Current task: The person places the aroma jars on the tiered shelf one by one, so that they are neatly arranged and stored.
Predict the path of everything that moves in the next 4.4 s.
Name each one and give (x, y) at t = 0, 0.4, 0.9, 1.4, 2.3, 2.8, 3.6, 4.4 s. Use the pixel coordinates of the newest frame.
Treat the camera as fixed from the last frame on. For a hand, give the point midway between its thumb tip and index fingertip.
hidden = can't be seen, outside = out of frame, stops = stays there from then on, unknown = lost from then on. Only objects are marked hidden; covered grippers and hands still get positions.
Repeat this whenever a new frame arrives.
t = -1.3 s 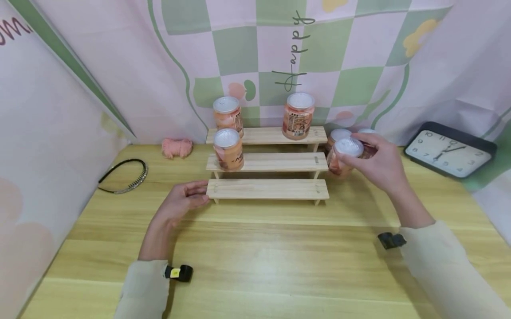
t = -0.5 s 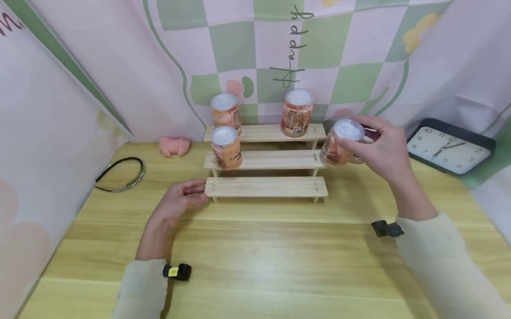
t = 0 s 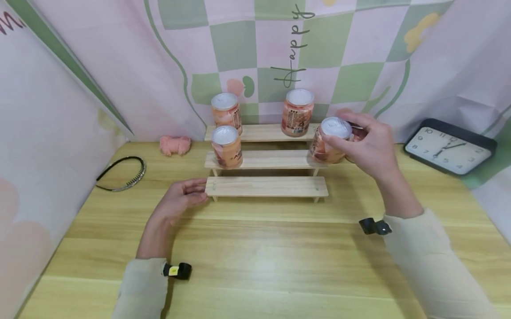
peach aroma jar with white lid: (331, 141) (320, 143) (307, 144) (300, 145) stops
right hand: (342, 127) (332, 130) (318, 132) (310, 134) (307, 133) (311, 130) (347, 125) (379, 122)

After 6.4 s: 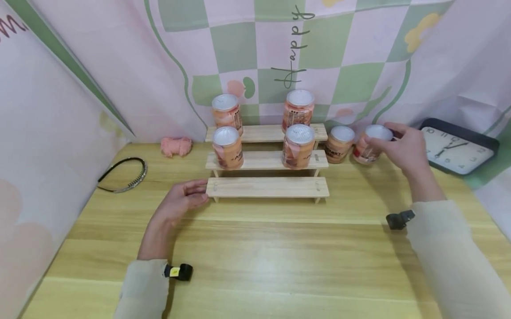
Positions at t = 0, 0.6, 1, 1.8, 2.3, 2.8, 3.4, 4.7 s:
peach aroma jar with white lid: (372, 144) (376, 144) (375, 145) (351, 155) (335, 162) (321, 167) (300, 173) (258, 176)
right hand: (386, 129) (390, 131) (390, 132) (365, 143) (349, 151) (333, 158) (309, 166) (263, 171)

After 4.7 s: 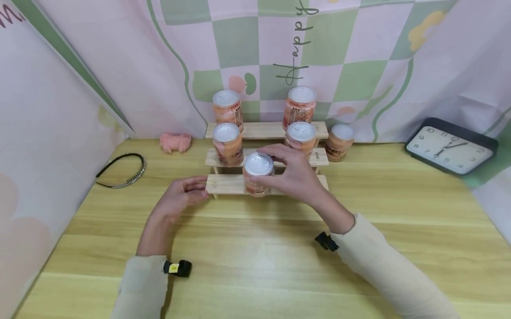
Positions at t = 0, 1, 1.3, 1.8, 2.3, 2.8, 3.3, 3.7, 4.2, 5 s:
peach aroma jar with white lid: (258, 174) (231, 178) stops
right hand: (264, 168) (236, 170) (232, 171) (234, 171) (248, 162) (282, 142) (311, 125) (332, 119) (348, 119) (352, 128)

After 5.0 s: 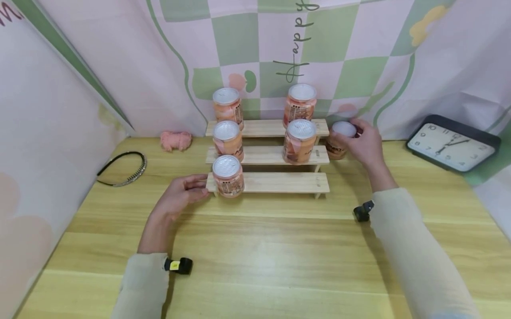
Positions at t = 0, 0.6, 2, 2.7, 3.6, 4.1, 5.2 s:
peach aroma jar with white lid: (340, 140) (341, 141) (354, 139) (348, 146) (324, 159) (313, 167) (297, 176)
right hand: (352, 125) (353, 127) (370, 125) (364, 131) (339, 149) (327, 159) (308, 170)

